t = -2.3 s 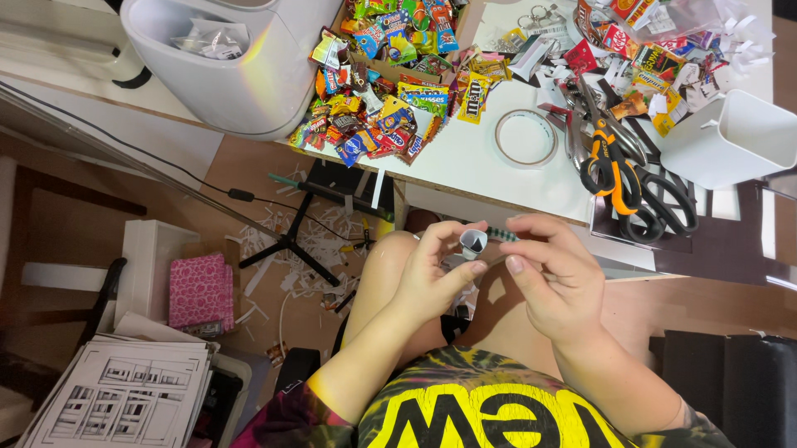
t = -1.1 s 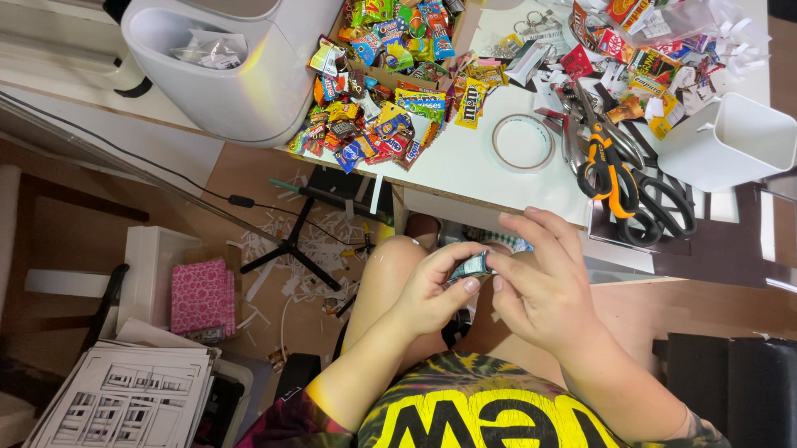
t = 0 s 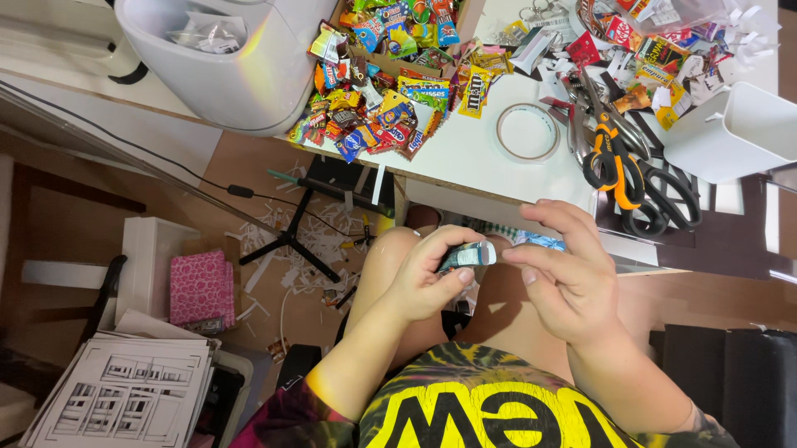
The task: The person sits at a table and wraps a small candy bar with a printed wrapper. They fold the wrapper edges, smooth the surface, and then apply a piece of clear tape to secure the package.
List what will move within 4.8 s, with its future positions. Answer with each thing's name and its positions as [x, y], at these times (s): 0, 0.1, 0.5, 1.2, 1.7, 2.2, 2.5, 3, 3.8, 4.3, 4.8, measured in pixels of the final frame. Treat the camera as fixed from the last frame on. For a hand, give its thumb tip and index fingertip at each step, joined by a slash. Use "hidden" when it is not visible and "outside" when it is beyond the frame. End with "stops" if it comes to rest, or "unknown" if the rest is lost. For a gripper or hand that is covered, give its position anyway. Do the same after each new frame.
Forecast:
small printed candy wrapper: [470, 255] [470, 255] [482, 247] [483, 243] [477, 243] [469, 247] [470, 251] stops
left hand: [474, 272]/[482, 238] [475, 271]/[481, 237] [476, 249]/[482, 235] [481, 249]/[482, 231] [475, 246]/[471, 234] [470, 243]/[469, 227] [466, 243]/[470, 230] [464, 246]/[472, 233] [460, 244]/[468, 231] [460, 245]/[470, 233] [461, 248]/[473, 238]
right hand: [527, 264]/[506, 255] [519, 266]/[501, 257] [490, 255]/[486, 246] [490, 247]/[475, 240] [480, 249]/[473, 241] [469, 258]/[468, 257] [469, 257]/[470, 260] [472, 260]/[475, 265] [474, 261]/[469, 248] [475, 263]/[472, 261] [487, 254]/[484, 253]

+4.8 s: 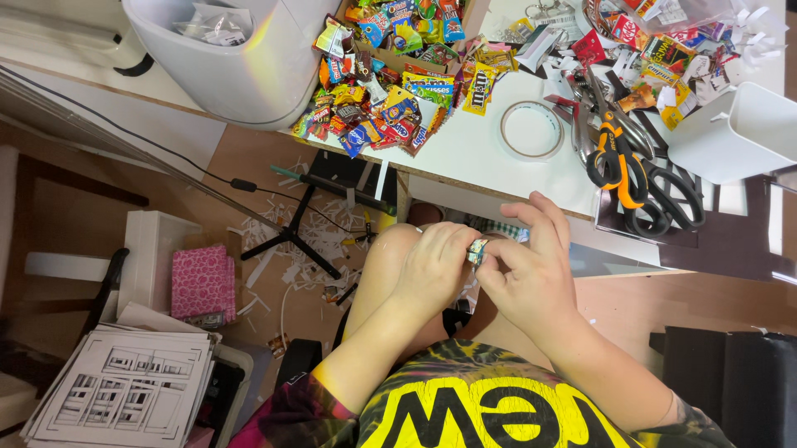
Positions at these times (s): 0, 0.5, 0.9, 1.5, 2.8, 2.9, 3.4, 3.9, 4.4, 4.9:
small printed candy wrapper: [476, 251] [470, 245] [475, 247] [478, 249] [467, 264] [470, 265] [471, 267] [476, 252] [482, 250] [487, 251]
left hand: [466, 244]/[478, 234] [480, 257]/[480, 233] [478, 249]/[479, 224] [476, 247]/[484, 228] [482, 281]/[484, 258] [482, 282]/[483, 259] [477, 277]/[480, 252] [474, 259]/[471, 238] [479, 249]/[476, 241] [485, 256]/[487, 243]
right hand: [492, 251]/[489, 250] [489, 249]/[483, 246] [482, 248]/[481, 240] [484, 243]/[484, 243] [504, 265]/[484, 260] [500, 264]/[480, 256] [494, 262]/[483, 254] [500, 253]/[494, 248] [487, 252]/[482, 243] [492, 250]/[489, 242]

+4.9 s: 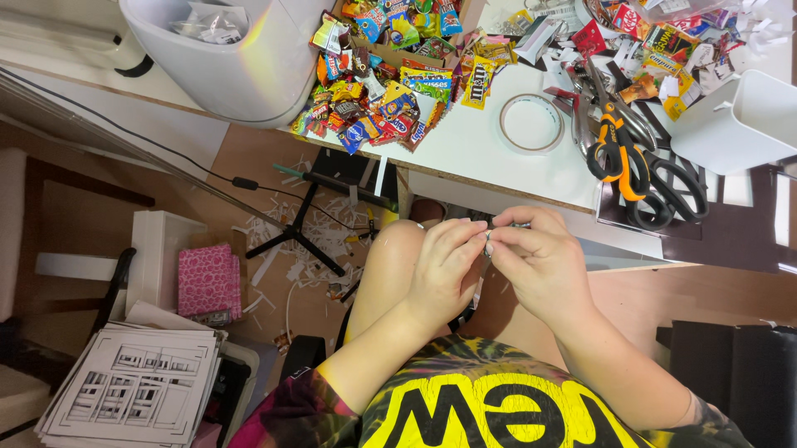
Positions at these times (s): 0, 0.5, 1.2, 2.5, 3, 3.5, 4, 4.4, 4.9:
small printed candy wrapper: [487, 245] [489, 245] [484, 245] [481, 243] [479, 250] [480, 253] [459, 235] [465, 238] [471, 247]
left hand: [485, 250]/[487, 237] [483, 249]/[489, 237] [486, 250]/[486, 237] [481, 245]/[483, 227] [480, 256]/[484, 233] [480, 256]/[483, 231] [459, 243]/[465, 215] [464, 246]/[474, 216] [467, 260]/[479, 237]
right hand: [493, 244]/[490, 236] [494, 241]/[491, 236] [489, 242]/[486, 236] [491, 246]/[492, 243] [492, 252]/[493, 251] [505, 250]/[504, 250] [514, 245]/[532, 262] [471, 254]/[471, 244] [484, 263]/[484, 242]

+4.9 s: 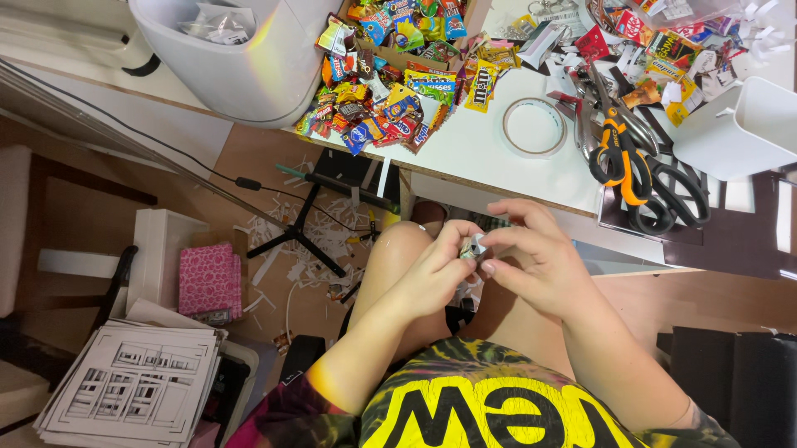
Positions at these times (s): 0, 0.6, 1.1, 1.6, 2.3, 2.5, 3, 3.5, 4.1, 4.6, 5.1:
small printed candy wrapper: [472, 248] [476, 255] [491, 270] [498, 260] [486, 260] [491, 262] [480, 249] [487, 253] [498, 256] [500, 272] [493, 253]
left hand: [468, 261]/[480, 238] [472, 251]/[497, 241] [479, 291]/[494, 255] [486, 276]/[493, 242] [473, 254]/[491, 257] [473, 258]/[493, 264] [489, 259]/[479, 236] [484, 264]/[477, 230] [474, 249]/[473, 245] [479, 266]/[484, 256] [472, 247]/[464, 229]
right hand: [486, 263]/[486, 243] [495, 257]/[489, 235] [507, 283]/[503, 244] [483, 273]/[490, 251] [474, 269]/[480, 265] [479, 269]/[481, 265] [480, 289]/[479, 230] [490, 269]/[492, 234] [492, 282]/[496, 226] [482, 284]/[494, 274] [482, 278]/[492, 231]

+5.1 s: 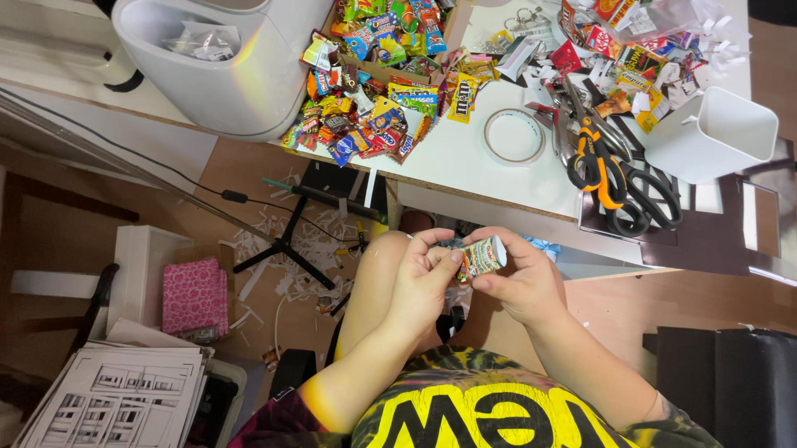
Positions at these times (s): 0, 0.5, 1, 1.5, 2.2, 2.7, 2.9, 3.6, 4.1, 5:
small printed candy wrapper: [481, 258] [487, 266] [479, 253] [479, 254] [476, 266] [474, 257] [472, 267] [472, 276] [474, 260] [475, 262]
left hand: [460, 252]/[452, 235] [465, 260]/[465, 246] [468, 263]/[457, 226] [477, 267]/[470, 240] [474, 260]/[471, 250] [473, 259]/[469, 243] [472, 257]/[473, 246] [468, 257]/[469, 259] [459, 242]/[448, 259] [454, 236]/[446, 258]
right hand: [470, 282]/[479, 236] [476, 280]/[477, 258] [482, 272]/[478, 233] [482, 266]/[481, 239] [482, 258]/[483, 245] [477, 261]/[478, 245] [477, 262]/[479, 249] [475, 257]/[477, 256] [478, 255]/[478, 239] [465, 286]/[470, 242]

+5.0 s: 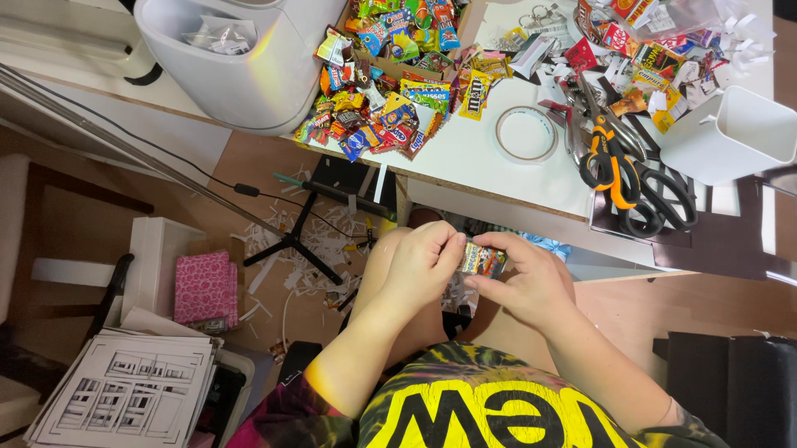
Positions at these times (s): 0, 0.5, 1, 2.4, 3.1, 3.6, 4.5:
small printed candy wrapper: [482, 260] [485, 259] [483, 252] [462, 283] [466, 264] [465, 273] [480, 255]
left hand: [461, 233]/[453, 255] [466, 251]/[458, 260] [465, 256]/[449, 272] [472, 250]/[464, 259] [475, 276]/[470, 276] [480, 284]/[472, 279] [468, 252]/[468, 271]
right hand: [472, 284]/[478, 240] [473, 267]/[482, 249] [479, 265]/[483, 238] [474, 277]/[477, 280] [483, 249]/[487, 273] [476, 247]/[479, 271] [509, 229]/[502, 256]

